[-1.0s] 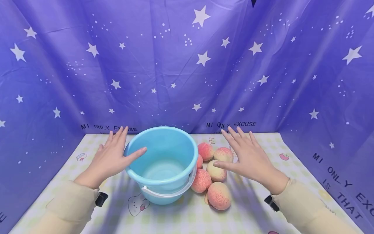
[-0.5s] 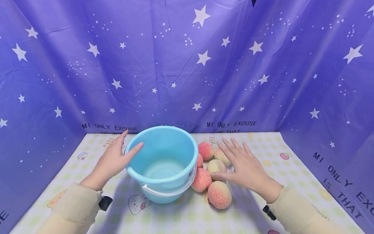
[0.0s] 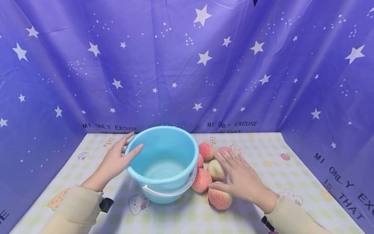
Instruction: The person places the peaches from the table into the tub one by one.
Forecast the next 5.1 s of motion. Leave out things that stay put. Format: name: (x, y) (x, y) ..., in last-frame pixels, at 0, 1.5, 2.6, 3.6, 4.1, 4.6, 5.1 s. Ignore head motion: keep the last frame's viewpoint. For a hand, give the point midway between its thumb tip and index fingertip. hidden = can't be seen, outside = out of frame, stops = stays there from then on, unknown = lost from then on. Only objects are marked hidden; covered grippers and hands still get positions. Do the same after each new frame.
right hand: (217, 168) (211, 187) (212, 194) (214, 198) stops

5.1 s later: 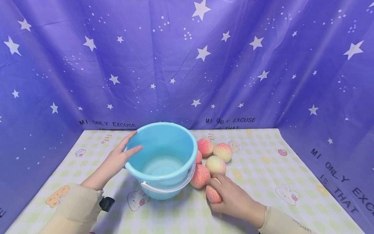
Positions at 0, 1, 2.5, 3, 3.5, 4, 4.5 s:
pink peach: (215, 192) (215, 186) (215, 185) (216, 185) (216, 186) (217, 183) (215, 179)
right hand: (213, 196) (213, 189) (213, 188) (213, 188) (213, 188) (212, 186) (209, 184)

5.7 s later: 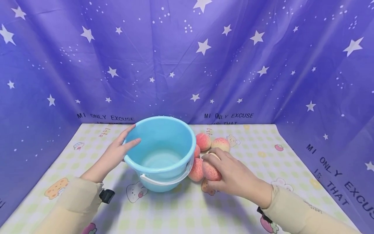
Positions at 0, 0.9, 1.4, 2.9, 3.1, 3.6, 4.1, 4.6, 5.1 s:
pink peach: (213, 168) (209, 152) (205, 146) (170, 137) (168, 137) (164, 136) (160, 135) (157, 135) (162, 159)
right hand: (205, 174) (207, 155) (202, 147) (170, 140) (167, 140) (163, 140) (159, 139) (156, 140) (155, 136)

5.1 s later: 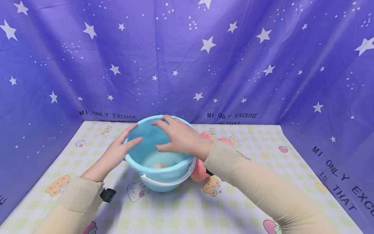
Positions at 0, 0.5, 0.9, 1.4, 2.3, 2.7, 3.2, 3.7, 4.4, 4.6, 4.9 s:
right hand: (157, 136) (164, 135) (179, 131) (196, 135) (216, 149) (217, 153) (214, 159) (213, 162) stops

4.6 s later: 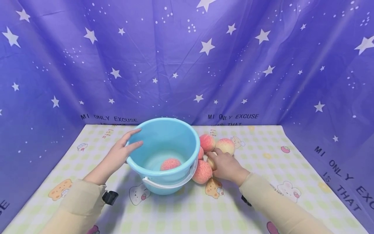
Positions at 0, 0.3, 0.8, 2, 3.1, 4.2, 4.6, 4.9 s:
pale yellow peach: (213, 162) (213, 163) (214, 163) (217, 161) (217, 155) (215, 151) (215, 147) (215, 144)
right hand: (215, 163) (214, 164) (215, 165) (216, 162) (217, 157) (216, 151) (217, 147) (215, 144)

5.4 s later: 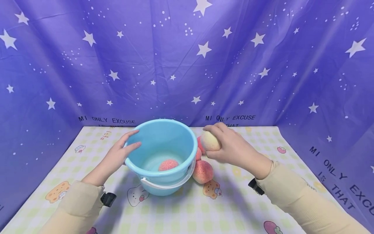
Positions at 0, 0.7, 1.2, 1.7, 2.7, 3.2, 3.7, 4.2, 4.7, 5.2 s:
pale yellow peach: (210, 141) (207, 138) (204, 136) (199, 135) (188, 135) (181, 135) (176, 135) (171, 135) (167, 137) (163, 137)
right hand: (210, 142) (205, 139) (202, 136) (198, 135) (187, 135) (180, 135) (176, 135) (170, 135) (166, 136) (162, 137)

